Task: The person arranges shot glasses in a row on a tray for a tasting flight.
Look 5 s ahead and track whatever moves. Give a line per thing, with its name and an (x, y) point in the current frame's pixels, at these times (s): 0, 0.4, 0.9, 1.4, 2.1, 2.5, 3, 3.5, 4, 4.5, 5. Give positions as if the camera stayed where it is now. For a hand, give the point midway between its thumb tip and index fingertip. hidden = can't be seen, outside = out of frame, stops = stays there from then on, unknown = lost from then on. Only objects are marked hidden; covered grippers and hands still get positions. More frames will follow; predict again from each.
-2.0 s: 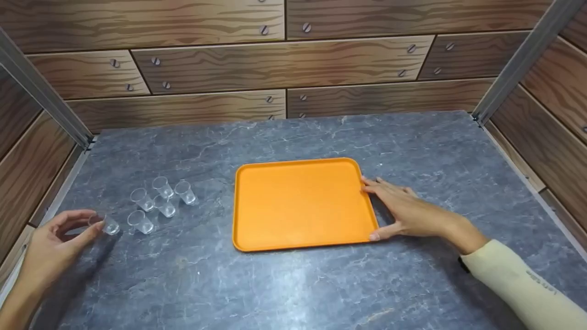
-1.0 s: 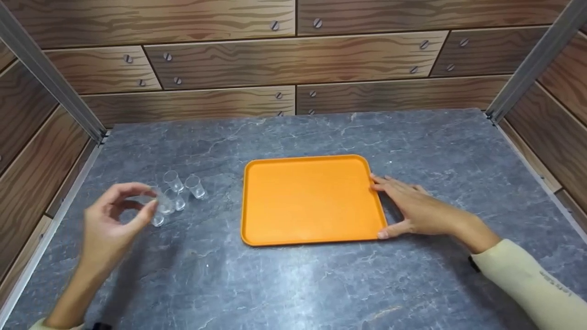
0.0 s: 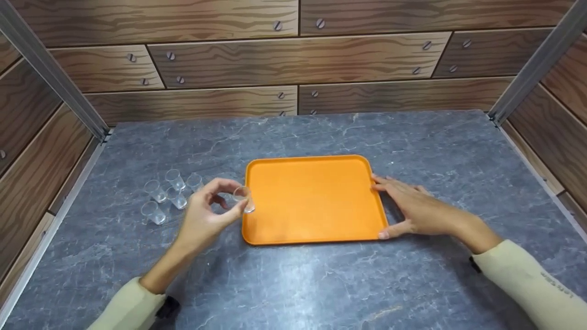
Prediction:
clear shot glass: (245, 200) (269, 200) (301, 200) (336, 197) (357, 192) (365, 188) stops
left hand: (255, 200) (279, 199) (310, 198) (345, 196) (364, 190) (373, 190) (375, 190) (378, 187) (376, 187) (374, 187) (367, 185)

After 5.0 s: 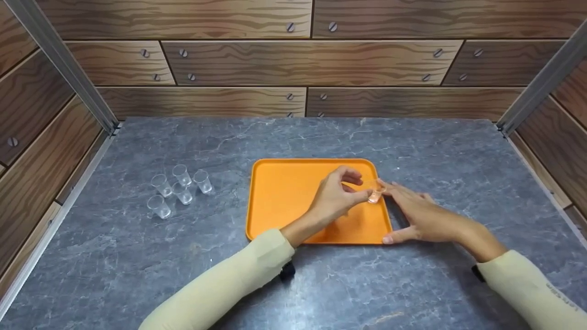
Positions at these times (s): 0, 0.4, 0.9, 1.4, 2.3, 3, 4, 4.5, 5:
left hand: (372, 189) (364, 189) (352, 191) (325, 190) (270, 193) (233, 203) (173, 207) (163, 206) (169, 204)

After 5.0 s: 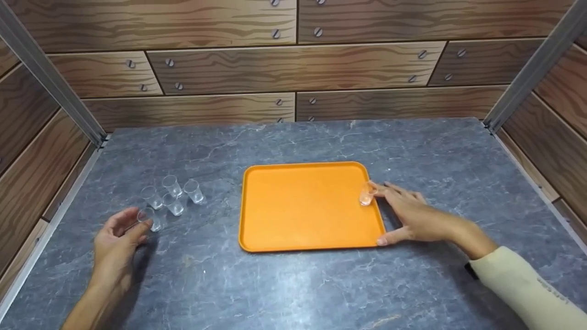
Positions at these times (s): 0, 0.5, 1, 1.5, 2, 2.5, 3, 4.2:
clear shot glass: (150, 219) (149, 220) (150, 221) (149, 222) (156, 221) (174, 220) (200, 215) (272, 203)
left hand: (160, 216) (164, 217) (165, 217) (163, 216) (171, 214) (187, 214) (213, 210) (285, 198)

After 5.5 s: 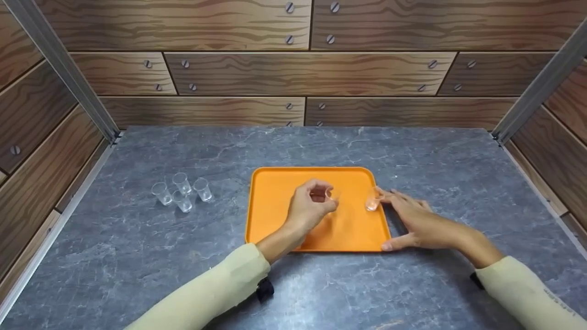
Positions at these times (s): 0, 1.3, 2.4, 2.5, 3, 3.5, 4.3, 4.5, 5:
clear shot glass: (332, 200) (347, 199) stops
left hand: (343, 200) (357, 199) (356, 199) (355, 198) (350, 194) (338, 192) (308, 194) (299, 195) (268, 198)

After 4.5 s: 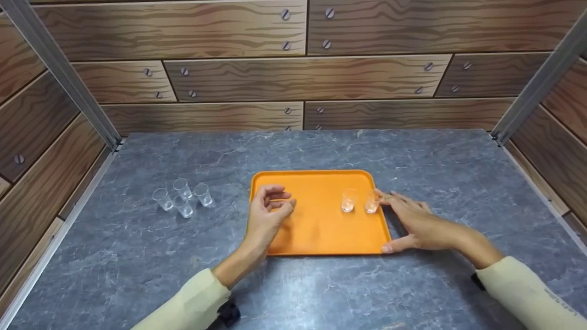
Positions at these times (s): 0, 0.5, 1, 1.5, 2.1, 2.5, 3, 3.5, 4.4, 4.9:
left hand: (299, 198) (267, 202) (238, 206) (202, 213) (171, 209) (168, 203) (171, 196) (175, 196) (172, 199) (167, 199)

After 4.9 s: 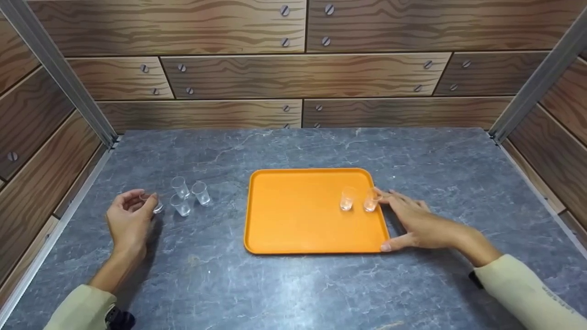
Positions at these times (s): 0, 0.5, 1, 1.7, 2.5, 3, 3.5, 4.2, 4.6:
clear shot glass: (152, 202) (148, 203) (168, 201) (210, 198) (262, 200) (286, 202) (304, 202) (320, 199) (326, 199)
left hand: (165, 197) (161, 198) (180, 197) (221, 195) (274, 197) (298, 200) (316, 199) (330, 197) (335, 197)

